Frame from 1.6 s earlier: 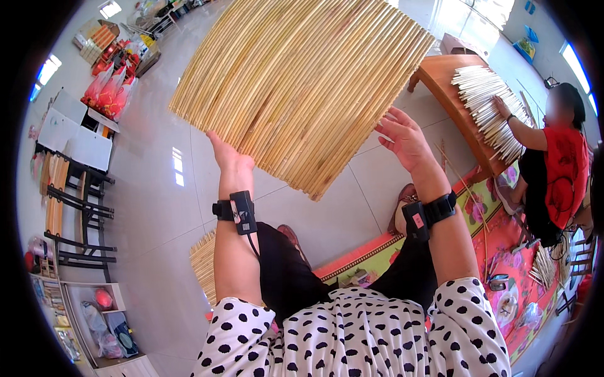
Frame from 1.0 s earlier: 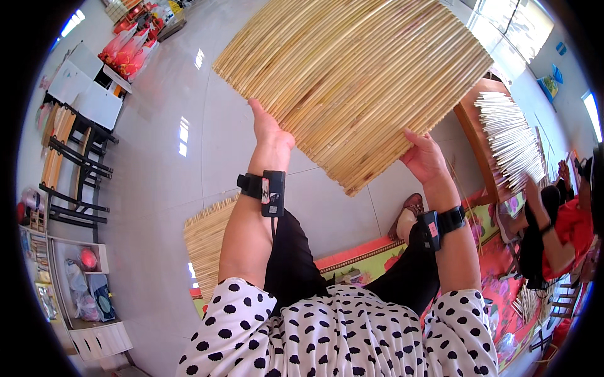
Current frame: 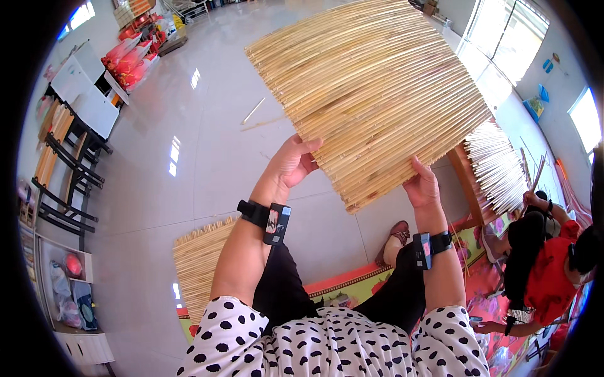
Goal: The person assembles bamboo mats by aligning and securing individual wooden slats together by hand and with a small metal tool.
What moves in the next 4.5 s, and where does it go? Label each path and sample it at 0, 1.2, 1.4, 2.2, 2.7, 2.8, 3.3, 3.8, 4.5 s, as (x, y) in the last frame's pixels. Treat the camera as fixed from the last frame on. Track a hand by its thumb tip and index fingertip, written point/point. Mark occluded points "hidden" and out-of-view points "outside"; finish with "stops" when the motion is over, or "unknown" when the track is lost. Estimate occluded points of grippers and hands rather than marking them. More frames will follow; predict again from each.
bamboo slat mat with trimmed edges: (370, 99) (379, 86) (375, 102) (302, 156) (322, 139) (326, 132) (366, 91) (379, 128) (373, 133)
left hand: (322, 138)/(327, 126) (310, 146)/(312, 129) (282, 131)/(290, 131) (291, 155)/(290, 153) (281, 129)/(280, 133) (281, 123)/(281, 128) (283, 138)/(281, 139) (283, 152)/(296, 151) (287, 145)/(305, 139)
right hand: (415, 157)/(409, 145) (402, 154)/(399, 141) (394, 147)/(386, 143) (390, 142)/(388, 139) (394, 144)/(391, 143) (400, 144)/(395, 143) (401, 124)/(417, 134) (428, 144)/(423, 141) (443, 153)/(436, 142)

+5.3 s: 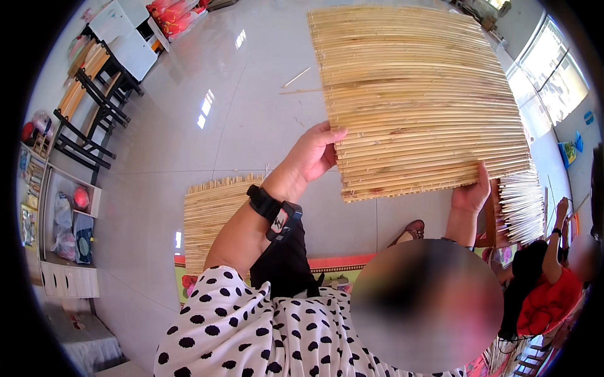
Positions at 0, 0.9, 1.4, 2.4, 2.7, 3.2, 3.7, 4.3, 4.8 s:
bamboo slat mat with trimmed edges: (417, 102) (378, 100) (365, 124) (286, 129) (299, 118) (316, 124) (346, 55) (336, 111) (309, 76)
left hand: (344, 124)/(355, 122) (330, 113)/(336, 105) (353, 136)/(351, 129) (269, 124)/(268, 125) (274, 119)/(273, 119) (286, 116)/(286, 118) (282, 98)/(293, 94) (294, 111)/(295, 109) (253, 119)/(259, 111)
right hand: (483, 162)/(477, 150) (462, 162)/(457, 159) (445, 157)/(438, 153) (444, 159)/(437, 154) (441, 158)/(435, 154) (430, 160)/(425, 160) (431, 159)/(426, 157) (439, 158)/(435, 157) (455, 164)/(450, 162)

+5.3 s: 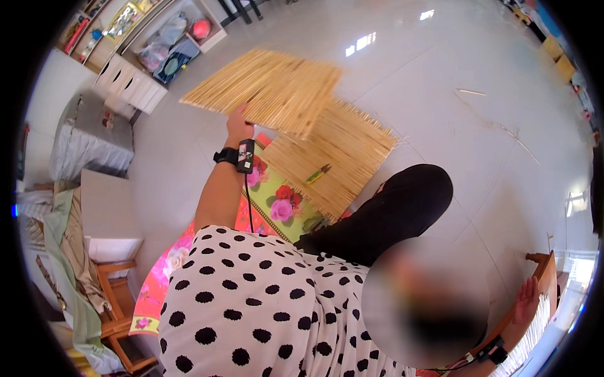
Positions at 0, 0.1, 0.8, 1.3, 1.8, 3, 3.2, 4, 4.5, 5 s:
bamboo slat mat with trimmed edges: (266, 91) (240, 109) (229, 174) (238, 179) (231, 186) hidden hidden hidden hidden hidden
yellow-green thread snips: (319, 173) (319, 173) (319, 173) (319, 173) (319, 173) (276, 145) (287, 89) outside (366, 363) outside
left hand: (250, 112)/(250, 105) (229, 130)/(228, 124) (208, 199)/(212, 198) (216, 209)/(220, 210) (223, 210)/(223, 214) (281, 147)/(279, 144) (288, 87)/(284, 89) (376, 273)/(407, 255) (371, 88)/(377, 83) (355, 76)/(351, 80)
right hand: (539, 285)/(538, 277) (536, 283)/(533, 277) (534, 254)/(529, 249) (538, 246)/(532, 240) (533, 250)/(528, 244) (406, 285)/(405, 276) (373, 266)/(378, 256) (362, 302)/(366, 297) (368, 347)/(364, 344) (355, 351)/(354, 348)

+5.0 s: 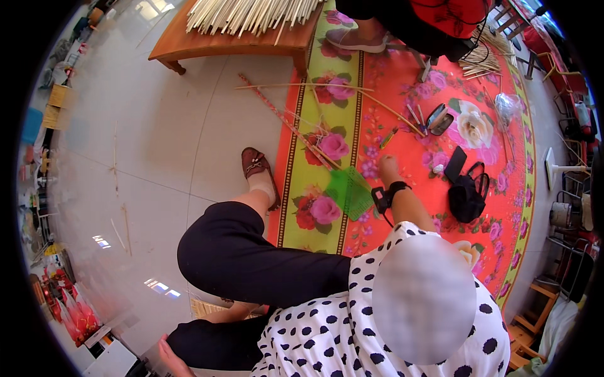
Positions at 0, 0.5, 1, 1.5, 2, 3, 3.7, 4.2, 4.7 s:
left hand: (160, 342)/(166, 337) (160, 339)/(164, 334) (170, 332)/(169, 329) (225, 374)/(215, 373) outside outside outside outside (206, 363)/(203, 359)
right hand: (378, 157)/(378, 158) (365, 193)/(369, 184) (324, 157)/(323, 152) (182, 309)/(164, 309) (200, 359)/(186, 361) (216, 366)/(195, 369) (213, 363)/(192, 363) (216, 361)/(195, 363) (184, 311)/(176, 311)

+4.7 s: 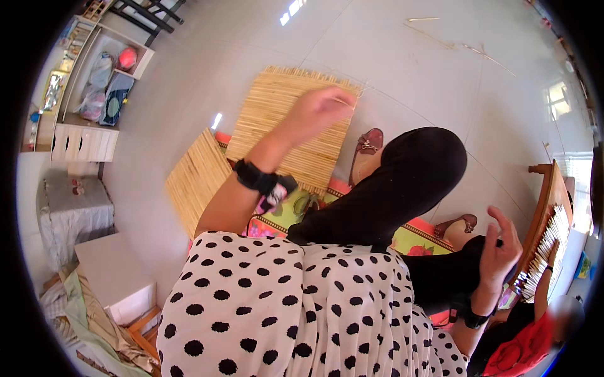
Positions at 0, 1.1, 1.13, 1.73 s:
bamboo slat mat with ragged edges: (291, 130) (292, 130) (293, 129) (285, 119)
left hand: (344, 116)/(348, 111) (287, 186)/(280, 179) (287, 186)/(280, 179) (259, 164)/(270, 169)

